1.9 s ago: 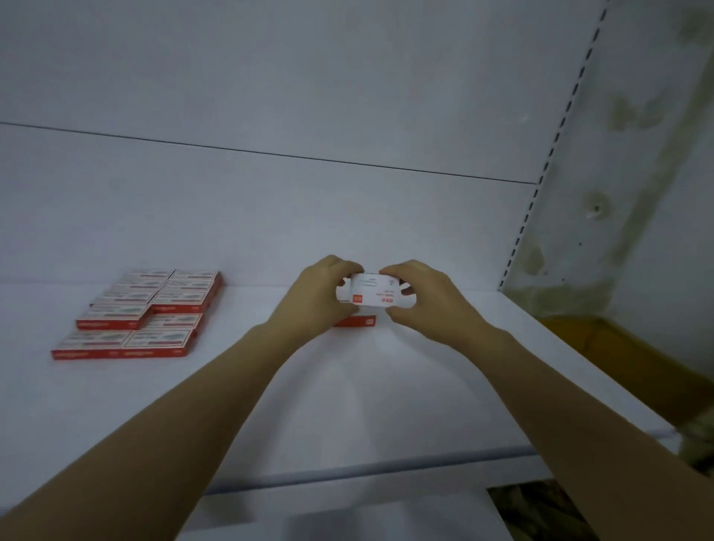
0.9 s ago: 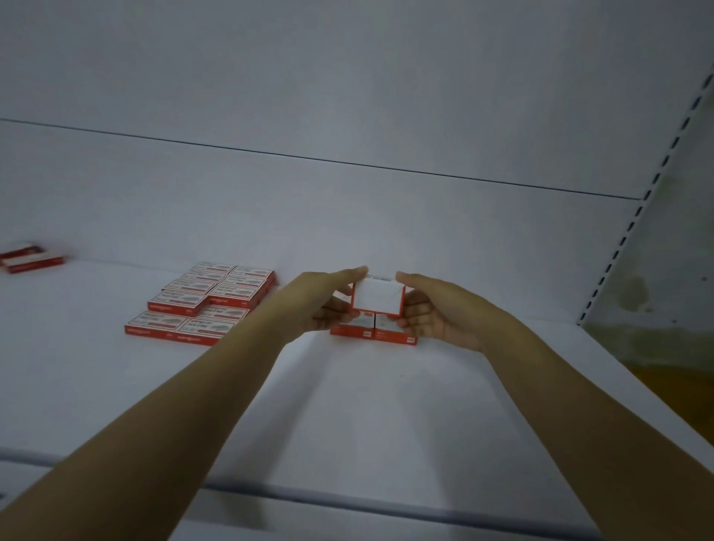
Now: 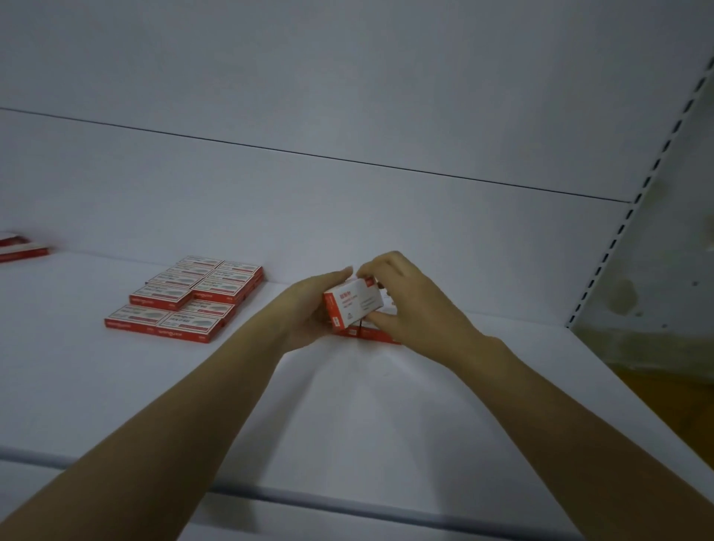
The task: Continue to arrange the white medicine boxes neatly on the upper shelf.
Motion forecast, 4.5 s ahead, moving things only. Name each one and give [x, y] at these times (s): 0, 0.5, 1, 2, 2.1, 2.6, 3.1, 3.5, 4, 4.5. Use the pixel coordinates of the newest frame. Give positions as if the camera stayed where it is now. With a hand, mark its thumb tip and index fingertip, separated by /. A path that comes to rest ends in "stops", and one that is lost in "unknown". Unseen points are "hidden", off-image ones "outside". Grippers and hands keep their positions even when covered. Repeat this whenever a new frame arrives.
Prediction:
white medicine box: [354, 302] [377, 262] [368, 287] [332, 339] [332, 339] [333, 336] [333, 335] [339, 342] stops
left hand: [353, 272]/[366, 287] [360, 286]/[358, 234] [351, 304]/[353, 270] [321, 353]/[325, 337] [325, 354]/[324, 341] [331, 349]/[316, 343] [329, 348]/[308, 339] [199, 328]/[191, 313] outside outside
right hand: [366, 306]/[357, 273] [385, 273]/[390, 238] [372, 297]/[377, 262] [332, 353]/[343, 327] [330, 353]/[342, 328] [333, 345]/[348, 327] [323, 338]/[343, 321] [254, 314]/[265, 293] outside/[14, 296] outside

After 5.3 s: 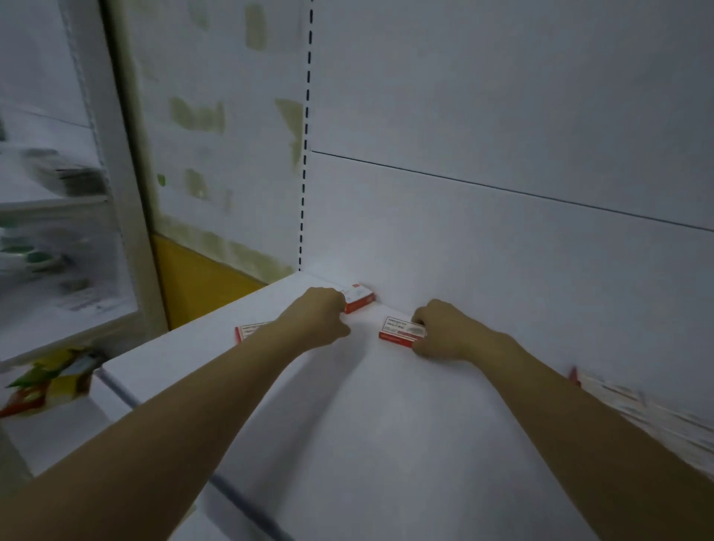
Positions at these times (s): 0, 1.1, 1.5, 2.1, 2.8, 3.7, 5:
red-bordered medicine box: [402, 331] outside [690, 415] [705, 407] [713, 411] outside outside
left hand: [351, 325]/[343, 310] [704, 439]/[700, 375] [686, 380]/[658, 409] [702, 408]/[671, 411] [704, 442]/[698, 387] [710, 417]/[701, 366] [689, 468]/[678, 416]
right hand: [411, 343]/[414, 322] outside outside/[710, 424] outside outside outside outside

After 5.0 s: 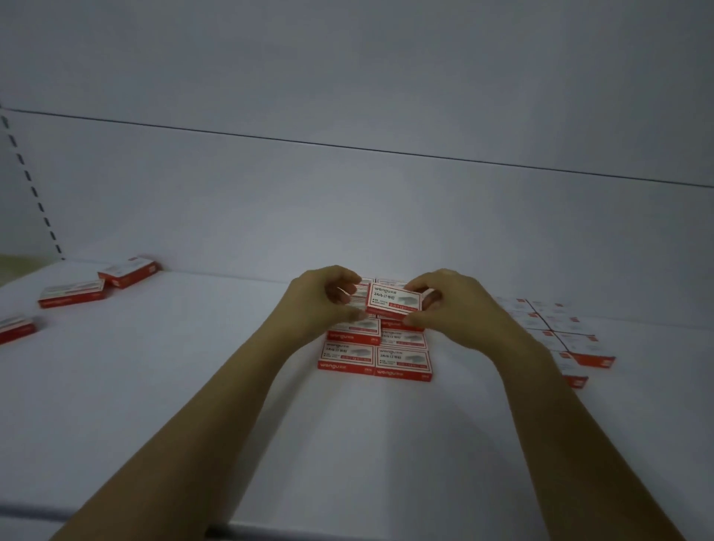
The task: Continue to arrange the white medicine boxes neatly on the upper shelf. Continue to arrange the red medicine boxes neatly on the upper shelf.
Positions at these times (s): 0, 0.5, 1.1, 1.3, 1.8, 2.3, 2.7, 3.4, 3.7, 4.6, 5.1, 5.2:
red-bordered medicine box: [395, 300] [407, 335] [400, 334] stops
red-bordered medicine box: [16, 328] [16, 328] [16, 328] [16, 328] [16, 328] [26, 328] [38, 329] [328, 291] [385, 301] [372, 291] [385, 275] [378, 278]
left hand: [366, 311]/[362, 281] [345, 340]/[335, 339] [343, 334]/[326, 341] [328, 333]/[316, 330] [156, 329]/[141, 315] outside outside [305, 306]/[299, 281] [369, 308]/[366, 286] [352, 264]/[353, 296] [376, 304]/[374, 273] [374, 305]/[378, 274]
right hand: [403, 316]/[403, 285] [418, 349]/[421, 325] [411, 342]/[404, 321] [416, 333]/[404, 314] [265, 313]/[248, 295] outside outside/[25, 323] [317, 303]/[322, 284] [395, 318]/[389, 282] [393, 270]/[388, 300] [386, 268]/[390, 242] [369, 280]/[374, 245]

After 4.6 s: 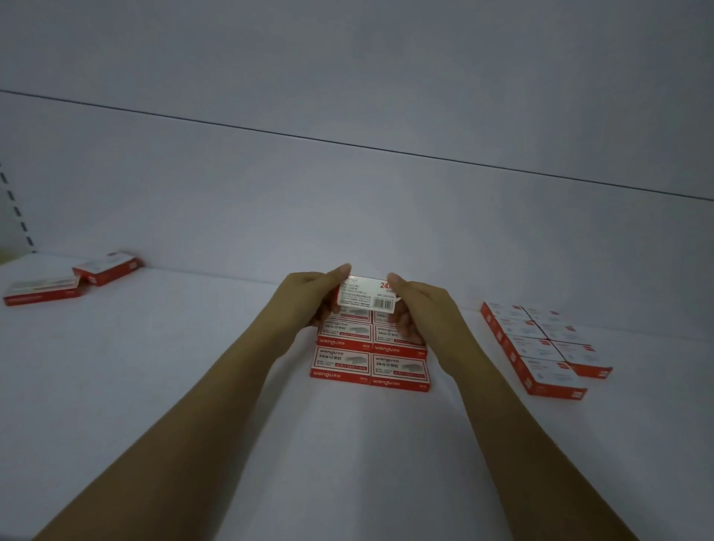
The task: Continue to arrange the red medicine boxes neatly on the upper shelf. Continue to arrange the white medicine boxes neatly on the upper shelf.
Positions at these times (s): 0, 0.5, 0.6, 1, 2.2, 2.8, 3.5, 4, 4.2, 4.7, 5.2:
red-bordered medicine box: [367, 294] [382, 279] [374, 281] [375, 274] [379, 269] [351, 322] [346, 354] stops
left hand: [348, 266]/[348, 300] [373, 309]/[370, 276] [370, 310]/[375, 278] [365, 301]/[363, 263] [355, 283]/[349, 250] [333, 328]/[337, 303] [323, 355]/[319, 354] [309, 358]/[298, 343] [222, 346]/[215, 322] [14, 304]/[6, 288] [11, 265]/outside
right hand: [390, 274]/[384, 305] [384, 272]/[389, 245] [366, 284]/[373, 247] [384, 280]/[390, 247] [394, 278]/[402, 247] [364, 334]/[367, 296] [363, 369]/[363, 345] [355, 364]/[359, 339] [309, 332]/[308, 310] [138, 290]/[116, 271] [117, 262]/[93, 246]

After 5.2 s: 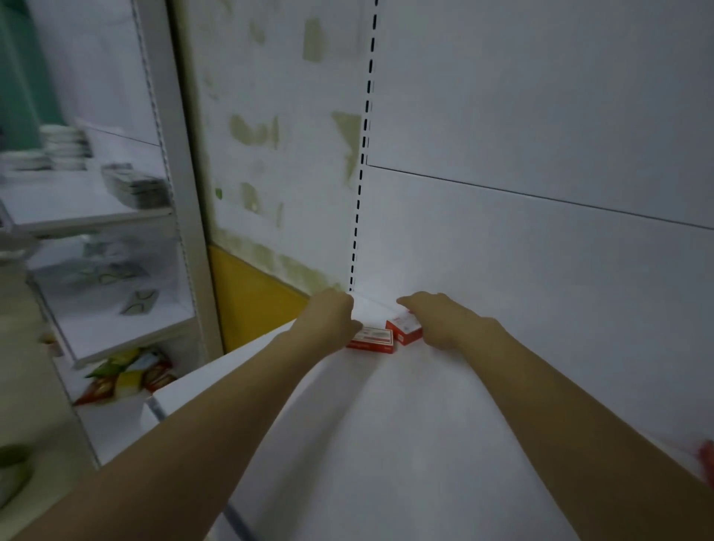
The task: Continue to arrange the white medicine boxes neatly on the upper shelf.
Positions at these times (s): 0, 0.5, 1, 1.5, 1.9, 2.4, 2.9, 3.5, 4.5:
white medicine box: [406, 328] [426, 336] [620, 467] hidden hidden hidden hidden hidden hidden
left hand: [360, 316]/[345, 307] [385, 302]/[370, 298] [509, 388]/[495, 373] unknown
right hand: [422, 326]/[402, 302] [433, 343]/[433, 319] [631, 499]/[644, 444] unknown

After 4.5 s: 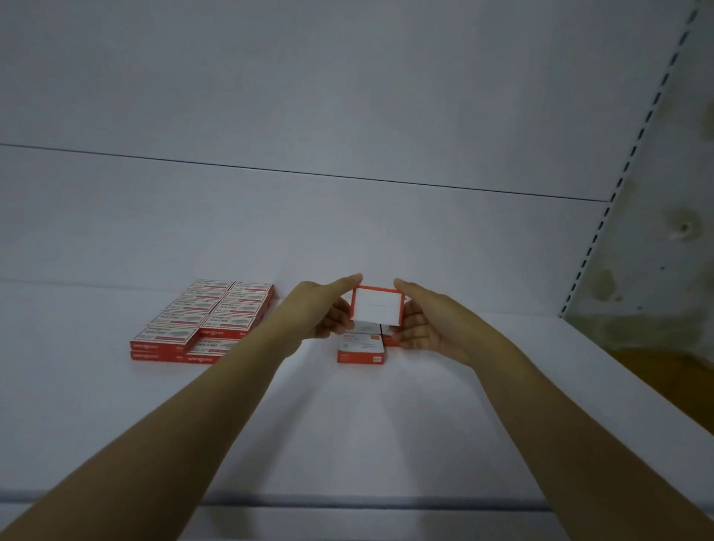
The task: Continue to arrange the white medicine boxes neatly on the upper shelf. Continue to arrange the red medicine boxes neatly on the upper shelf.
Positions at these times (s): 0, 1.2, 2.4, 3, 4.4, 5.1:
white medicine box: [377, 306] [386, 315] [394, 306] [411, 350] hidden hidden
left hand: [362, 276]/[356, 313] [391, 331]/[381, 290] [381, 325]/[372, 289] [356, 359]/[336, 326] outside outside
right hand: [389, 284]/[384, 318] [393, 347]/[387, 308] [408, 323]/[410, 284] [421, 368]/[419, 342] [105, 345]/[123, 319] outside

